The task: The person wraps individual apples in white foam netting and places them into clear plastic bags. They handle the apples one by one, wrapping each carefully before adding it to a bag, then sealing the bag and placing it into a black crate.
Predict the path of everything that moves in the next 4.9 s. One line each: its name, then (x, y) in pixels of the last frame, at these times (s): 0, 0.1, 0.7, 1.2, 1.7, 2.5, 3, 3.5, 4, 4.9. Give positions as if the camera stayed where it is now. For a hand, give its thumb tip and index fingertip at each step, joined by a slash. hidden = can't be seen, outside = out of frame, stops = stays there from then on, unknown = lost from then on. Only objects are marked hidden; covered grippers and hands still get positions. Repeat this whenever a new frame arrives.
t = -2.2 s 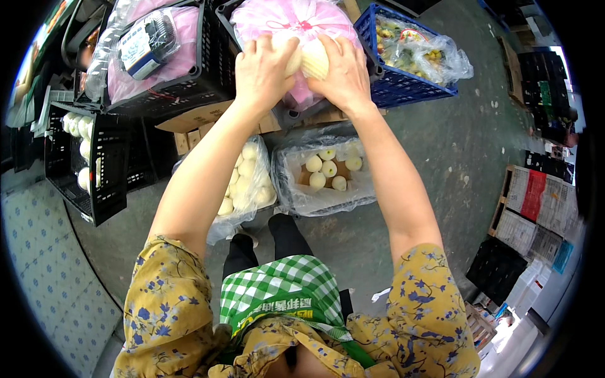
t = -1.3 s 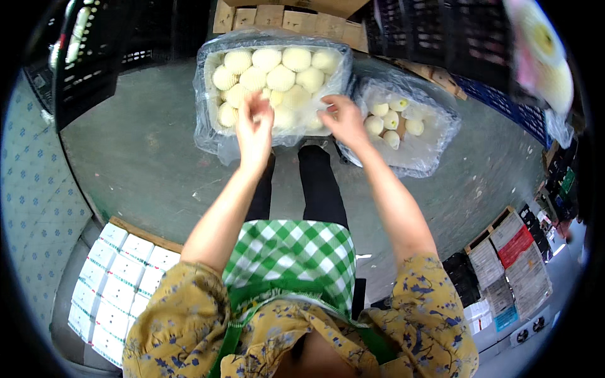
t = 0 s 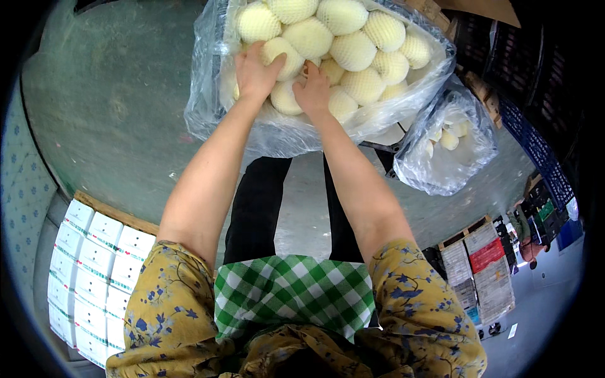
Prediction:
yellow apple in foam net: (282, 58) (283, 56) (276, 80) (257, 112) (251, 145) (268, 64) (320, 67) hidden hidden hidden
yellow apple: hidden hidden hidden hidden hidden hidden (315, 89) (426, 196) outside hidden
white foam net sleeve: hidden hidden hidden hidden hidden hidden (314, 95) (454, 161) (487, 324) hidden
left hand: (282, 58)/(261, 43) (285, 54)/(262, 43) (275, 93)/(264, 64) (252, 129)/(236, 102) (247, 158)/(236, 126) (260, 69)/(240, 46) (288, 73)/(264, 44) (428, 232)/(406, 99) unknown
right hand: (297, 77)/(304, 66) (296, 73)/(304, 62) (289, 114)/(288, 106) (311, 65)/(312, 66) (294, 59)/(309, 56) (280, 60)/(292, 53) (308, 111)/(332, 69) (456, 214)/(473, 164) (513, 275)/(516, 256) unknown

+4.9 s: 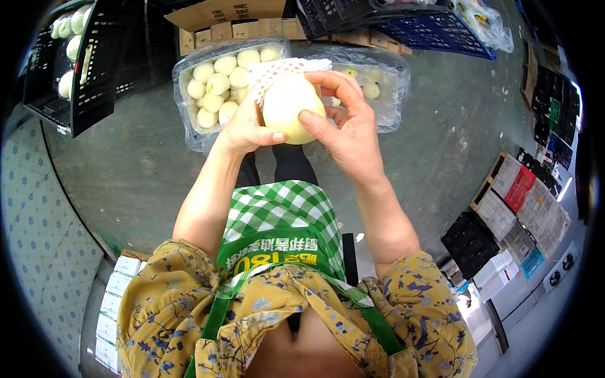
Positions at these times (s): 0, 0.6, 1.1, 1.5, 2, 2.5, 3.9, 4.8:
yellow apple: (294, 110) (323, 112) (323, 112) (316, 113) (321, 104) (296, 117) outside outside
white foam net sleeve: (284, 69) (300, 84) (300, 75) (294, 81) (285, 100) (332, 103) outside outside
left hand: (287, 136)/(303, 76) (331, 143)/(313, 88) (309, 115)/(314, 78) (277, 110)/(312, 88) (300, 108)/(313, 80) (273, 121)/(307, 87) (344, 4)/outside (256, 138)/(240, 113)
right hand: (301, 117)/(309, 81) (343, 101)/(328, 91) (344, 102)/(334, 83) (301, 144)/(345, 85) (313, 129)/(333, 81) (355, 109)/(371, 72) outside outside

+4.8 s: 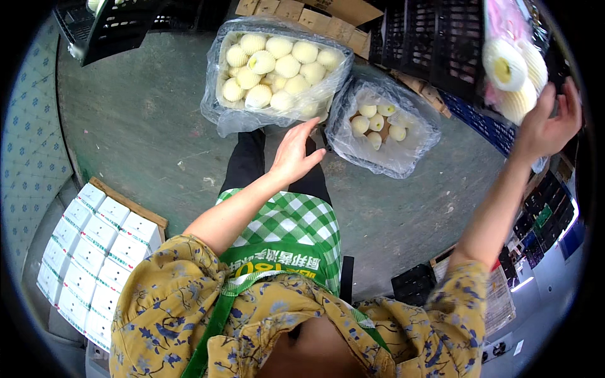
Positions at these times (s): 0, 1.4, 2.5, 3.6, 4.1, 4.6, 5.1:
yellow apple in foam net: (258, 97) (268, 96) (244, 97) (246, 70) (253, 77) stops
yellow apple: hidden hidden hidden (277, 78) (265, 78) (265, 122) (307, 128)
white foam net sleeve: hidden hidden hidden (277, 80) (266, 68) (315, 119) (297, 162)
left hand: (322, 152)/(317, 118) (272, 95)/(257, 90) (235, 88)/(248, 80) (258, 78)/(244, 68) (261, 82)/(258, 65) (233, 123)/(290, 88) (282, 81)/(321, 88)

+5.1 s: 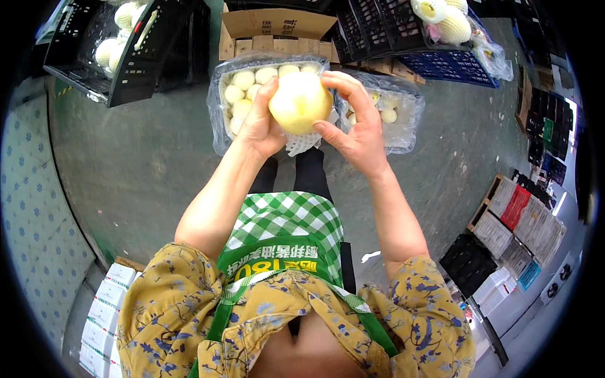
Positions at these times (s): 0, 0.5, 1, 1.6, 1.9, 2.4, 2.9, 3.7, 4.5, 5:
yellow apple: (301, 102) (333, 121) (346, 119) (335, 125) (337, 120) (364, 135) (346, 127) (391, 62) outside outside
white foam net sleeve: (303, 140) (323, 159) (315, 97) (308, 113) (325, 158) (362, 99) (375, 139) (391, 62) outside outside
clear plastic clamshell apple box: (444, 19) (444, 19) (444, 19) (444, 19) (444, 19) (444, 19) (444, 19) (444, 19) (444, 19) (353, 1)
left hand: (270, 74)/(301, 77) (305, 91)/(334, 98) (346, 143)/(339, 107) (323, 125)/(329, 102) (308, 90)/(342, 102) (366, 122)/(364, 112) (318, 103)/(348, 111) (393, 56)/(368, 32) outside outside
right hand: (316, 118)/(327, 86) (339, 124)/(346, 86) (375, 94)/(347, 88) (365, 111)/(359, 105) (337, 143)/(360, 103) (379, 117)/(360, 120) (363, 111)/(336, 110) (388, 84)/(404, 58) (384, 24)/(399, 1) outside

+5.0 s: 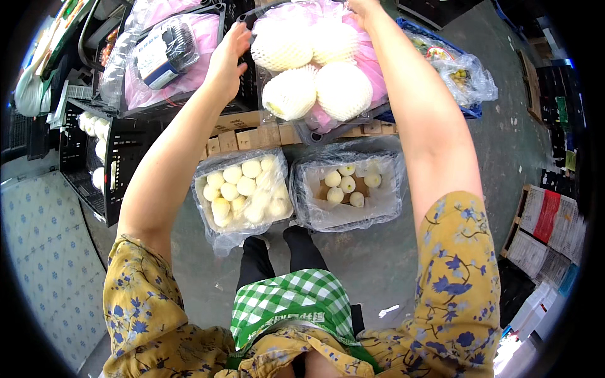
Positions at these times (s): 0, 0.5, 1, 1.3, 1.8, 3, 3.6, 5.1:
clear plastic clamshell apple box: (308, 68) (314, 70) (322, 74) (323, 76) (321, 79) (315, 104) (312, 92) (163, 224)
left hand: (235, 25)/(244, 24) (251, 28)/(268, 18) (309, 106)/(342, 56) (340, 105)/(361, 55) (347, 119)/(369, 81) (262, 66)/(259, 71) (267, 67)/(272, 67) (159, 262)/(170, 230)
right hand: outside (380, 68)/(366, 54) (386, 110)/(362, 122) (380, 113)/(358, 124) (359, 123)/(351, 129) (361, 81)/(358, 85) (366, 81)/(360, 82) (196, 272)/(204, 240)

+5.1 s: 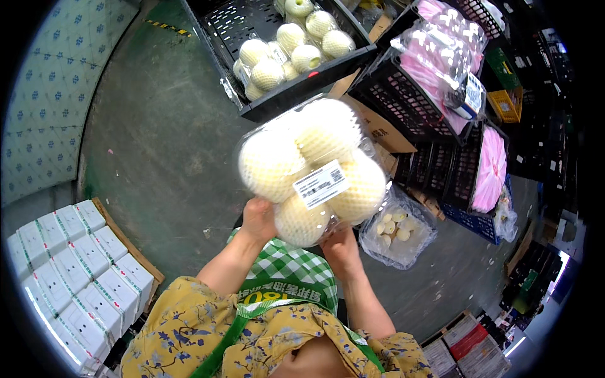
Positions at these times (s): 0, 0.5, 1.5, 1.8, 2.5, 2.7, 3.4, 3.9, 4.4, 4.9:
clear plastic clamshell apple box: (312, 170) outside outside outside (263, 4) stops
clear plastic clamshell apple box: (272, 62) (272, 62) (272, 62) (272, 62) (261, 22) (261, 24) (263, 36) (257, 51) (269, 35) (273, 135)
left hand: (263, 203)/(291, 174) (230, 76)/(241, 67) (252, 1)/(257, 3) (250, 1)/(256, 4) (248, 36)/(253, 31) (249, 40)/(253, 32) (232, 103)/(234, 116) (231, 117)/(234, 125) (210, 73)/(212, 62) (232, 113)/(250, 102)
right hand: (325, 244)/(323, 209) (288, 13)/(306, 4) outside (316, 22)/(321, 14) (322, 80)/(320, 76) (318, 89)/(317, 86) (278, 54)/(284, 55) (281, 58)/(285, 61) (310, 34)/(308, 40) (311, 167)/(309, 169)

